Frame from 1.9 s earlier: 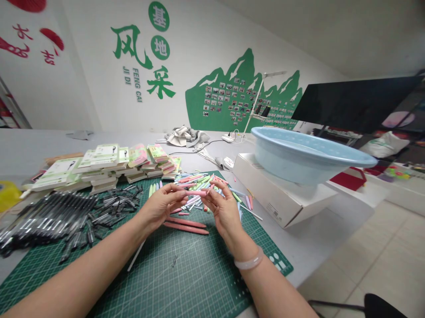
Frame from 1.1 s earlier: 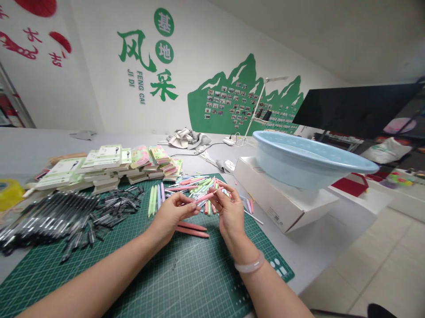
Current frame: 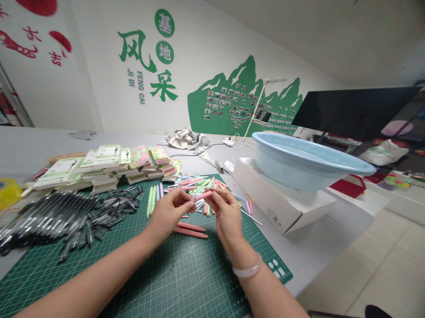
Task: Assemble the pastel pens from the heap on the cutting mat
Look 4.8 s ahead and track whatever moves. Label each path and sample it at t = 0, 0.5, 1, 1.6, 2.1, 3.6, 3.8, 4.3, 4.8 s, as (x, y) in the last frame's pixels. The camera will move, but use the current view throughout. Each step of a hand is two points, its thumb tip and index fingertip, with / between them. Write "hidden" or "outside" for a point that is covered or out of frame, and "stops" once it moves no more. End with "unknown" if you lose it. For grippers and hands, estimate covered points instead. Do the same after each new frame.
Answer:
pink pen barrel: (201, 197) (200, 196) (201, 199) (203, 205) (205, 205) (200, 208) (196, 206) (193, 198) (192, 196)
left hand: (197, 203)/(192, 203) (195, 202)/(191, 201) (198, 205)/(195, 201) (196, 206)/(204, 212) (199, 210)/(205, 214) (202, 214)/(205, 201) (199, 208)/(203, 206) (187, 193)/(188, 191) (184, 191)/(184, 190)
right hand: (215, 193)/(214, 191) (213, 195)/(210, 187) (208, 197)/(208, 189) (210, 195)/(210, 188) (210, 195)/(211, 187) (206, 199)/(207, 200) (204, 201)/(205, 201) stops

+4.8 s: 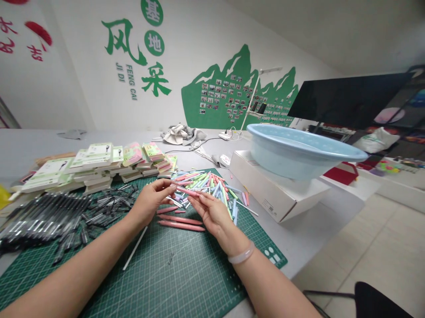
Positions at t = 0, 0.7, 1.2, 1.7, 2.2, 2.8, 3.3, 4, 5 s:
pink pen barrel: (187, 191) (192, 184) (191, 181) (187, 182) (191, 184) (189, 186) (188, 190) (184, 194) (161, 189)
left hand: (178, 187)/(179, 185) (190, 174)/(190, 173) (187, 169)/(186, 169) (181, 172)/(181, 172) (187, 170)/(186, 170) (185, 175)/(184, 177) (182, 185)/(181, 184) (180, 194)/(181, 193) (152, 191)/(156, 188)

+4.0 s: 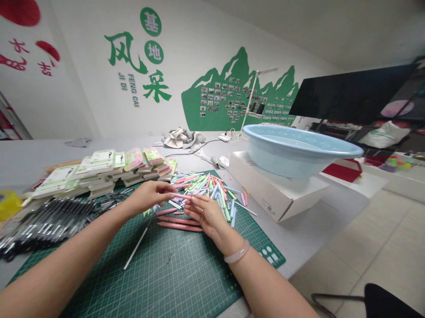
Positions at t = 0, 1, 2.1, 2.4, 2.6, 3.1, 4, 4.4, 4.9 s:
pink pen barrel: (181, 196) (158, 191) (140, 193) (144, 200) (146, 202) (148, 202) (148, 203) (148, 204) (151, 205)
white pen refill: (136, 248) hidden (156, 217) (180, 205) (181, 204) (181, 202) (180, 201) (178, 199) (178, 204)
left hand: (176, 196)/(178, 195) (149, 193)/(153, 191) (131, 196)/(137, 193) (136, 202)/(141, 200) (138, 204)/(143, 202) (139, 204)/(144, 202) (141, 205)/(145, 203) stops

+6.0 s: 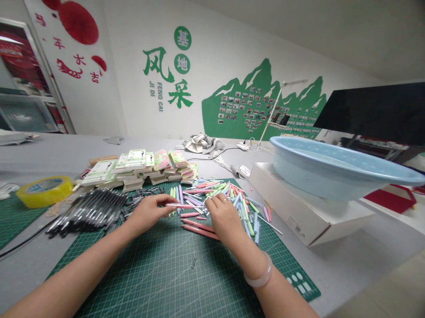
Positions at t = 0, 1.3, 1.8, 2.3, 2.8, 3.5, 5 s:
pink pen barrel: (179, 206) (181, 210) (189, 221) (189, 230) (190, 229) (212, 220) (212, 220)
white pen refill: (203, 207) (201, 209) (199, 215) hidden hidden hidden hidden
pink pen cap: (189, 215) (189, 215) (189, 215) hidden hidden (189, 215) (214, 193)
left hand: (178, 206)/(179, 206) (178, 212)/(182, 211) (184, 229)/(187, 226) (189, 238)/(192, 238) (191, 235)/(193, 232) (183, 209)/(186, 212) (215, 196)/(217, 196)
right hand: (208, 208)/(208, 209) (207, 210)/(206, 212) (207, 212)/(202, 213) (191, 212)/(190, 213) (190, 218)/(187, 222) (214, 208)/(211, 213) (210, 214)/(207, 221)

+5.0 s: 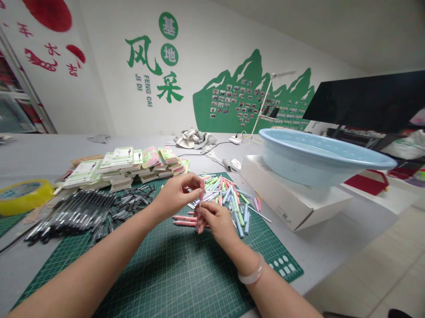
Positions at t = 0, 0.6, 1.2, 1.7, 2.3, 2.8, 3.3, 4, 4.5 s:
pink pen barrel: (200, 215) (198, 218) (193, 220) (191, 221) (192, 223) (192, 223) (191, 226) (192, 230) (191, 233)
pink pen cap: (202, 188) (201, 200) (193, 202) (192, 198) (190, 193) (192, 196) (191, 196) (190, 200) (188, 206)
left hand: (202, 191)/(204, 191) (201, 203)/(203, 204) (193, 205)/(196, 204) (194, 199)/(195, 198) (196, 197)/(194, 187) (194, 193)/(197, 185) (195, 196)/(196, 191) (193, 196)/(196, 196) (190, 192)/(193, 197)
right hand: (199, 209)/(196, 216) (195, 218)/(197, 208) (189, 221)/(191, 220) (190, 217)/(188, 214) (190, 215)/(190, 215) (191, 213)/(190, 214) (190, 215)/(190, 216) (191, 214)/(187, 219) (191, 213)/(185, 220)

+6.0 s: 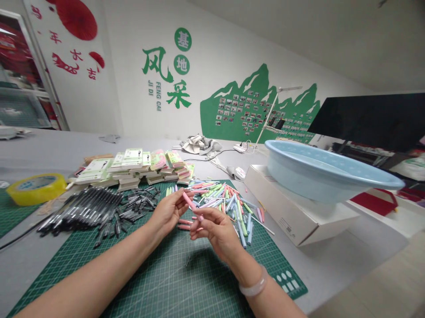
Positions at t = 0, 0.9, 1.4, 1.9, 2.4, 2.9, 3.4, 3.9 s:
pink pen barrel: (198, 216) (193, 219) (192, 222) (193, 223) (191, 224) (167, 206) (171, 207) hidden
pink pen cap: (188, 201) (193, 192) (193, 191) (195, 194) (195, 195) (170, 190) (172, 192) hidden
left hand: (183, 190)/(187, 191) (191, 193)/(195, 192) (195, 198)/(198, 198) (197, 200)/(199, 201) (197, 201)/(200, 202) (173, 193)/(169, 195) (174, 194)/(169, 193) (184, 204)/(185, 203)
right hand: (202, 221)/(197, 210) (190, 238)/(190, 216) (192, 238)/(187, 217) (195, 240)/(187, 221) (193, 242)/(185, 223) (202, 219)/(199, 208) (208, 215)/(204, 208) (204, 224)/(199, 219)

